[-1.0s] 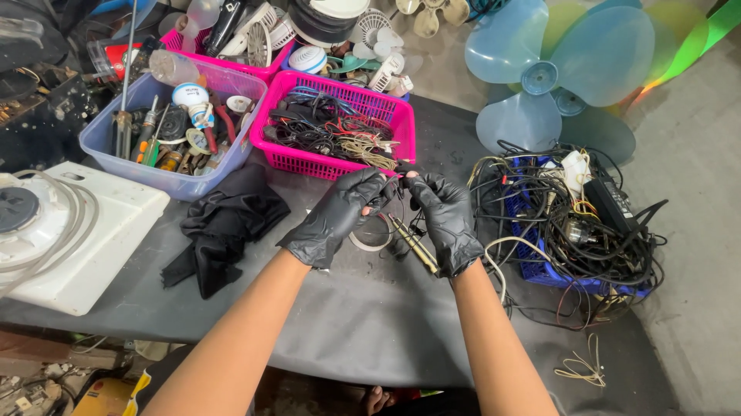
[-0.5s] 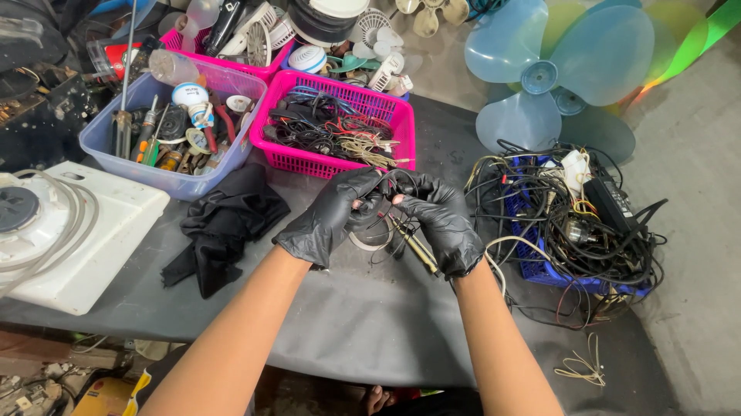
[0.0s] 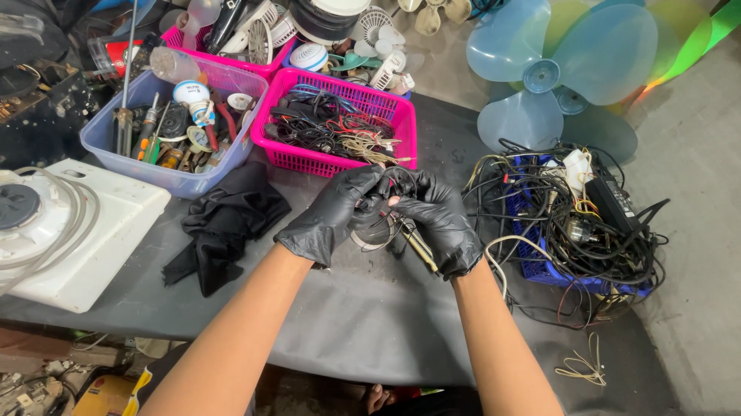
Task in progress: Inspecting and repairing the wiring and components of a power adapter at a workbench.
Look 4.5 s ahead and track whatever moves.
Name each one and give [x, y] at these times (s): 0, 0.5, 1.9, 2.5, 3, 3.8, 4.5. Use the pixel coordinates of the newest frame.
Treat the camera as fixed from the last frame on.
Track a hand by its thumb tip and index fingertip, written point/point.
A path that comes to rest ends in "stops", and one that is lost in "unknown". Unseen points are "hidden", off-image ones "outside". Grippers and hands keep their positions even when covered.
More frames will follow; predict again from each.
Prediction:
left hand: [380, 174]/[385, 184] [374, 165]/[376, 180] [360, 154]/[359, 170] [367, 162]/[382, 177] [371, 161]/[369, 187] [354, 154]/[343, 184] [371, 166]/[352, 190]
right hand: [383, 194]/[378, 188] [374, 196]/[379, 188] [393, 189]/[393, 194] [374, 191]/[378, 185] [373, 190]/[376, 184] [392, 185]/[395, 195] [387, 189]/[390, 193]

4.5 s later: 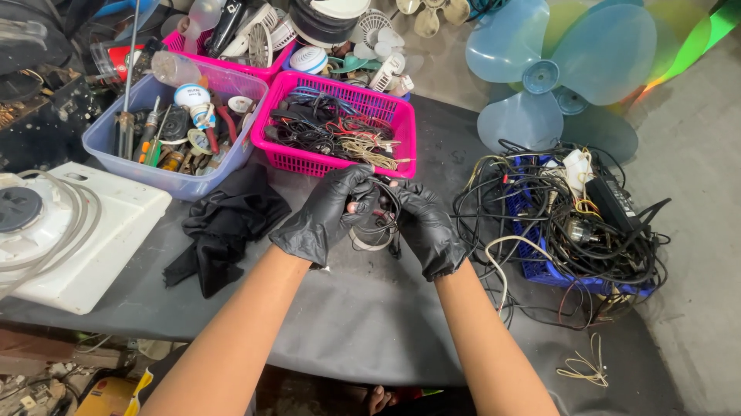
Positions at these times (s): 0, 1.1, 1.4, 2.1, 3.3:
thin black cable bundle: [376, 201] [357, 183] [355, 182] [365, 200] [362, 200]
left hand: [371, 168]/[353, 192] [337, 141]/[344, 162] [330, 138]/[345, 164] [359, 166]/[363, 151] [351, 167]/[357, 165]
right hand: [387, 191]/[390, 195] [373, 196]/[373, 210] [360, 224]/[361, 214] [376, 213]/[374, 205] [366, 213]/[358, 194]

